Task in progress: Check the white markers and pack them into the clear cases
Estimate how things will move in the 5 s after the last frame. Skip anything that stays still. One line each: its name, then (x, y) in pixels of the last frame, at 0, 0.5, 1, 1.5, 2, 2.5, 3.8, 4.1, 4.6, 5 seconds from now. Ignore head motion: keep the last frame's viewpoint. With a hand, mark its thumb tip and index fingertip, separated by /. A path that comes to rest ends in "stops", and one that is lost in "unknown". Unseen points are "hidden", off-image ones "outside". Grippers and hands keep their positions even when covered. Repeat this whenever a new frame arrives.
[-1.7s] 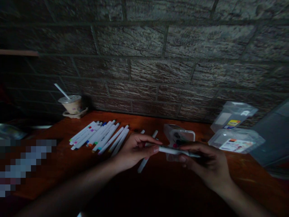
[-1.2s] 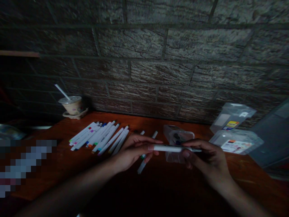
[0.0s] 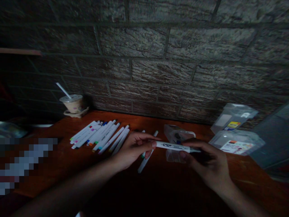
white marker with red end: (174, 147) (172, 150) (174, 147) (173, 147) (174, 147) (174, 147) (169, 146) (167, 148) (166, 148) (164, 148)
left hand: (158, 144)/(162, 141) (161, 148)/(159, 144) (159, 148)/(163, 143) (155, 146)/(163, 142) (153, 147)/(164, 142) (152, 146)/(165, 141) (150, 144)/(162, 137) (149, 143)/(161, 137) (153, 144)/(161, 137) (157, 145)/(162, 138)
right hand: (181, 152)/(181, 146) (178, 156)/(179, 149) (182, 151)/(182, 145) (184, 150)/(184, 145) (186, 149)/(185, 145) (187, 149)/(185, 144) (179, 155)/(181, 151) (177, 159)/(177, 154) (176, 162)/(176, 157) (174, 166)/(172, 159)

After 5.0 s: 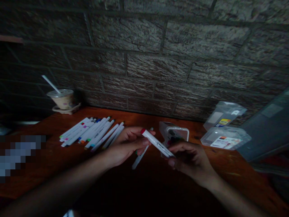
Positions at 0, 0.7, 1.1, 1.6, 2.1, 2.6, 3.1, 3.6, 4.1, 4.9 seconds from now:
white marker with red end: (158, 144) (159, 149) (157, 148) (162, 163) (172, 173) (165, 165) (164, 165) (165, 165) (166, 163) (164, 150)
left hand: (151, 141)/(156, 135) (152, 140)/(158, 133) (157, 151)/(161, 142) (163, 175)/(165, 162) (164, 171)/(167, 159) (162, 165)/(164, 157) (162, 165)/(163, 156) (162, 165)/(164, 156) (164, 168)/(164, 160) (162, 163)/(161, 150)
right hand: (167, 162)/(166, 154) (166, 166)/(163, 156) (163, 173)/(161, 163) (161, 172)/(157, 164) (165, 163)/(163, 158) (163, 165)/(161, 156) (164, 163)/(160, 156) (164, 164)/(160, 156) (162, 166)/(160, 158) (164, 163)/(162, 157)

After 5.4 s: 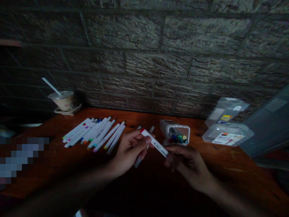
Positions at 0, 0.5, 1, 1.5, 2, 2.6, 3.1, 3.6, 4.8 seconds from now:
white marker with red end: (156, 144) (161, 142) (163, 144) (166, 143) (165, 151) (163, 153) (160, 153) (159, 150) (170, 156)
left hand: (152, 138)/(154, 140) (149, 134)/(148, 138) (152, 139)/(151, 140) (155, 147)/(155, 141) (160, 157)/(162, 158) (165, 162)/(170, 160) (163, 159)/(171, 154) (162, 153)/(170, 156) (168, 172)/(165, 168)
right hand: (167, 157)/(160, 154) (169, 153)/(170, 146) (173, 148)/(173, 144) (176, 146)/(177, 141) (173, 154)/(174, 149) (170, 159)/(168, 147) (169, 160)/(166, 147) (169, 157)/(166, 147) (177, 154)/(169, 161)

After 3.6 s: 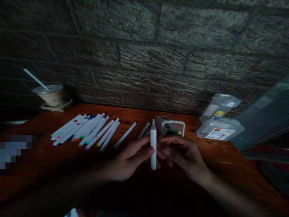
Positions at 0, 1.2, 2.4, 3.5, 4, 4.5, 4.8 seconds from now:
white marker with red end: (154, 146) (164, 151) (161, 154) (160, 156) (161, 152) (165, 149) (164, 150)
left hand: (157, 149)/(164, 151) (162, 167)/(160, 163) (160, 167)/(150, 163) (157, 164)/(148, 163) (158, 163)/(154, 163) (155, 160)/(153, 162) (155, 157)/(155, 157)
right hand: (164, 152)/(160, 142) (172, 149)/(163, 157) (175, 148)/(166, 147) (176, 149)/(169, 148) (178, 144)/(174, 150) (170, 151)/(174, 157) (171, 154)/(169, 142)

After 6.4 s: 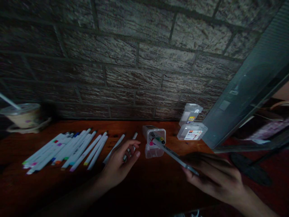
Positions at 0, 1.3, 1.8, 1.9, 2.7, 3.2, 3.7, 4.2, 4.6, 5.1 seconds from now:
white marker with red end: (174, 156) (159, 136) (158, 136) (158, 136) hidden hidden hidden hidden hidden hidden
right hand: (188, 168)/(183, 166) (165, 140)/(160, 138) (167, 140)/(161, 139) (167, 140)/(161, 139) (165, 139)/(160, 136) (164, 136)/(163, 138) (163, 135)/(163, 139) (165, 136)/(163, 139) (167, 136)/(163, 140) (162, 137)/(166, 139)

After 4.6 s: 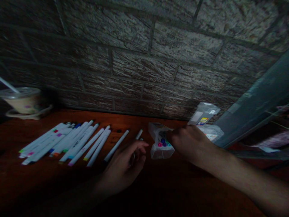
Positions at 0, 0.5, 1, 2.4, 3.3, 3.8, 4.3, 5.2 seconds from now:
open clear case with markers: (161, 140) (161, 140) (161, 140) (161, 140) (161, 141) (163, 141) (172, 135) (172, 129)
left hand: (142, 155)/(147, 148) (143, 155)/(147, 147) (136, 142)/(138, 145) (133, 139)/(136, 136) (151, 144)/(172, 128) (158, 143)/(174, 133) (161, 141)/(171, 129) (171, 150)/(154, 121)
right hand: (178, 138)/(173, 141) (173, 138)/(176, 140) (182, 133)/(178, 135) (173, 138)/(169, 140) (172, 144)/(167, 144) (170, 143)/(167, 144) (172, 138)/(170, 143) (192, 129)/(193, 123)

